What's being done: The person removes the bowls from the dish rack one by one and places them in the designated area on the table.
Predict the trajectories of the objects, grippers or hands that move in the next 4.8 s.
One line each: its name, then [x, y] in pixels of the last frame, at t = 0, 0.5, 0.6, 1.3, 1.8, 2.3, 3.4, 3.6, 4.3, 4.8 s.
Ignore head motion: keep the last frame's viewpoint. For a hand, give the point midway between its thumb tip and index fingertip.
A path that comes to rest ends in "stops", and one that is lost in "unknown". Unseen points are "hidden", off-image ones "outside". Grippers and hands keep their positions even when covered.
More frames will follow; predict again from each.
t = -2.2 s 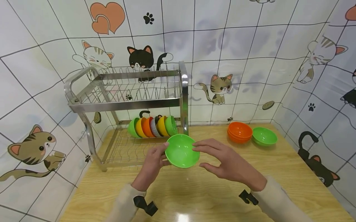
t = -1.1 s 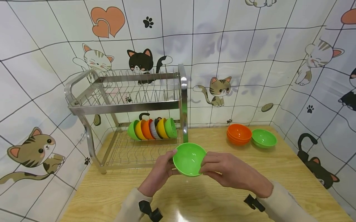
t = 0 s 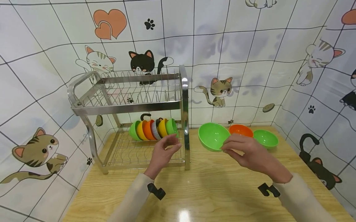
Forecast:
green plastic bowl: [214, 137] [229, 128] [232, 126] [254, 121] [263, 124] [265, 131] [264, 135] stops
left hand: [181, 140] [186, 133] stops
right hand: [226, 154] [237, 141] [240, 139] [259, 132] [269, 133] [269, 139] [268, 145] [268, 145] [267, 145] [265, 143]

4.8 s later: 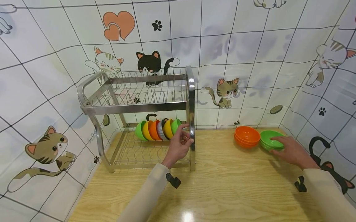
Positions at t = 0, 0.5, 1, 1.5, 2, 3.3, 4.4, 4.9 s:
left hand: [194, 133] [194, 133] [194, 133] [194, 133] [194, 134] [173, 125] [144, 116] [141, 122]
right hand: [272, 146] [267, 140] [255, 136] [240, 135] [222, 137] [197, 136] [194, 137] [194, 137]

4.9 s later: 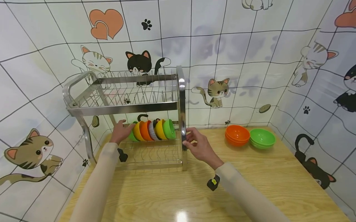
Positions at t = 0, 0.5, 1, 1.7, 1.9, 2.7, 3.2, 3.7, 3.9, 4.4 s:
green plastic bowl: [132, 133] [132, 131] [132, 131] [130, 129] [129, 128] [126, 122] [130, 121] [136, 121] [139, 121] [146, 127]
left hand: [132, 122] [134, 126] [133, 127] [130, 125] [128, 124] [124, 116] [124, 113] [129, 114] [132, 116] [139, 124]

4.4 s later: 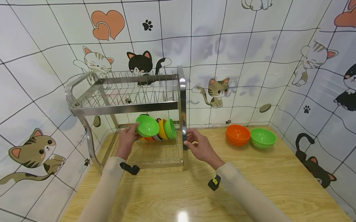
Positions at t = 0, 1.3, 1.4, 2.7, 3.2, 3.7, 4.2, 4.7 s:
green plastic bowl: [147, 126] [164, 137] [165, 138] [184, 148] [188, 149] [190, 146] [205, 134] [224, 122]
left hand: [140, 124] [155, 134] [157, 134] [176, 143] [181, 143] [181, 141] [181, 139] [184, 133]
right hand: [187, 139] [187, 140] [189, 141] [197, 160] [201, 165] [203, 161] [218, 149] [235, 136]

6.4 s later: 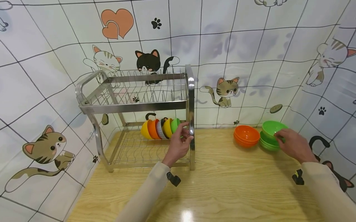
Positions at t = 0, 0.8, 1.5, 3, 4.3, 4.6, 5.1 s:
green plastic bowl: [274, 129] [271, 135] [272, 136] stops
left hand: [194, 130] [194, 131] [194, 132] [193, 132] [193, 134] [186, 131] [173, 124]
right hand: [278, 139] [275, 144] [275, 146] [260, 136] [223, 134] [215, 134] [203, 133]

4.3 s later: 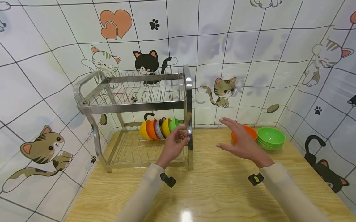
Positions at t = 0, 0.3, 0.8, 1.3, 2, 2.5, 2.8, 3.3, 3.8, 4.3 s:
left hand: [191, 133] [184, 130] [171, 124] [159, 120] [147, 118] [145, 123] [146, 125] [147, 126] [146, 125] [144, 123]
right hand: [221, 133] [213, 133] [201, 132] [195, 132] [192, 133] stops

